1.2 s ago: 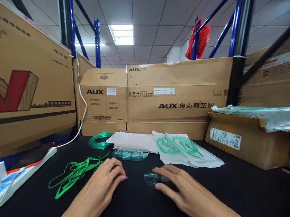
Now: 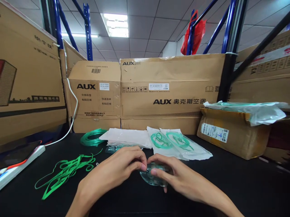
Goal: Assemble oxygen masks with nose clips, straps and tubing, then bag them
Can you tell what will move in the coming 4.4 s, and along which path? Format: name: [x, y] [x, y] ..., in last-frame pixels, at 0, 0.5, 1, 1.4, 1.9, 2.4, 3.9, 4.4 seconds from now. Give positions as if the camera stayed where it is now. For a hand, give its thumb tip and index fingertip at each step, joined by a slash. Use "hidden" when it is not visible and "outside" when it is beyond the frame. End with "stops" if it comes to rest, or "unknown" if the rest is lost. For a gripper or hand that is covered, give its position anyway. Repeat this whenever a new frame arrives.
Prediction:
clear green oxygen mask: [153, 175] [153, 174] [153, 173] [152, 169] [152, 164] [150, 170] [150, 162] [150, 163]
metal nose clip: [147, 169] [145, 166] [144, 164] [143, 161] [143, 152] [152, 156] [151, 167] [150, 167]
left hand: [144, 164]/[146, 169] [145, 168]/[146, 171] [145, 170]/[146, 168] [146, 165]/[147, 156] [146, 156]/[140, 154] [151, 158]/[149, 163] [149, 169]/[150, 176] [149, 167]/[150, 176]
right hand: [150, 169]/[145, 167] [149, 168]/[143, 166] [149, 169]/[143, 165] [149, 166]/[143, 159] [149, 165]/[148, 157] [148, 157]/[149, 157] [156, 157]/[157, 168] [153, 155]/[155, 163]

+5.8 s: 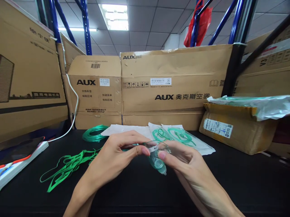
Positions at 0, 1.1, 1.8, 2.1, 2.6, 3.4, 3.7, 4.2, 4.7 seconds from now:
metal nose clip: [154, 148] [156, 148] [157, 150] [158, 150] [157, 152] [161, 166] [162, 171] stops
left hand: [152, 149]/[158, 149] [155, 150]/[162, 147] [155, 152]/[162, 149] [156, 154]/[162, 152] [156, 155]/[161, 153] [162, 168]/[160, 169] [161, 166]/[162, 173] [159, 163]/[159, 169] [157, 155]/[159, 162]
right hand: [156, 150]/[155, 148] [157, 153]/[159, 157] [156, 155]/[156, 153] [157, 157]/[158, 155] [158, 156]/[157, 158] [162, 164]/[164, 170] [163, 163]/[165, 175] [161, 162]/[163, 173] [161, 169]/[167, 175]

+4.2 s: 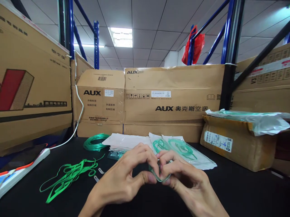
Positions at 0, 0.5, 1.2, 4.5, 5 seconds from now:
clear green oxygen mask: [159, 172] [160, 173] [161, 179] [165, 190] [163, 191]
metal nose clip: [160, 181] [160, 183] [159, 186] [168, 203] [167, 205]
left hand: [158, 174]/[158, 181] [156, 167]/[158, 174] [152, 169]/[162, 184] [159, 198]/[169, 206] [158, 199]/[165, 207]
right hand: [159, 174]/[161, 184] [160, 181]/[165, 186] [167, 192]/[159, 195] [172, 206]/[167, 210] unknown

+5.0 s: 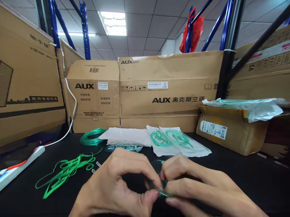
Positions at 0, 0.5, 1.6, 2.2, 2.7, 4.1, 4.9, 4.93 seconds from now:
clear green oxygen mask: [159, 181] [157, 180] [158, 178] [160, 181] [159, 184] [158, 175] [161, 173] [161, 173]
metal nose clip: [163, 193] [160, 196] hidden hidden hidden [160, 184] [164, 182] [164, 183]
left hand: [154, 189]/[162, 196] [150, 188]/[159, 196] [162, 203]/[156, 191] [167, 196]/[162, 191] [165, 190]/[158, 197] [156, 175]/[157, 184] [149, 170]/[157, 176] [149, 170]/[157, 176]

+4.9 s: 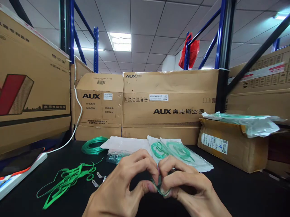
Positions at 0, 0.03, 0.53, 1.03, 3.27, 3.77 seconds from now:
clear green oxygen mask: [160, 186] [161, 186] [164, 188] [166, 188] [160, 186] [170, 181]
metal nose clip: [163, 195] [163, 195] [166, 197] [166, 200] [152, 178] [162, 175]
green elastic strap: hidden hidden hidden hidden [101, 132] [134, 185]
left hand: [149, 182]/[157, 188] [150, 183]/[157, 189] [155, 182]/[161, 195] [164, 194]/[164, 199] [104, 135]/[104, 133] [125, 188]/[129, 177]
right hand: [161, 186]/[162, 202] [161, 185]/[162, 201] [164, 186]/[165, 204] [162, 189]/[164, 204] [159, 191]/[153, 174] [170, 186]/[163, 172]

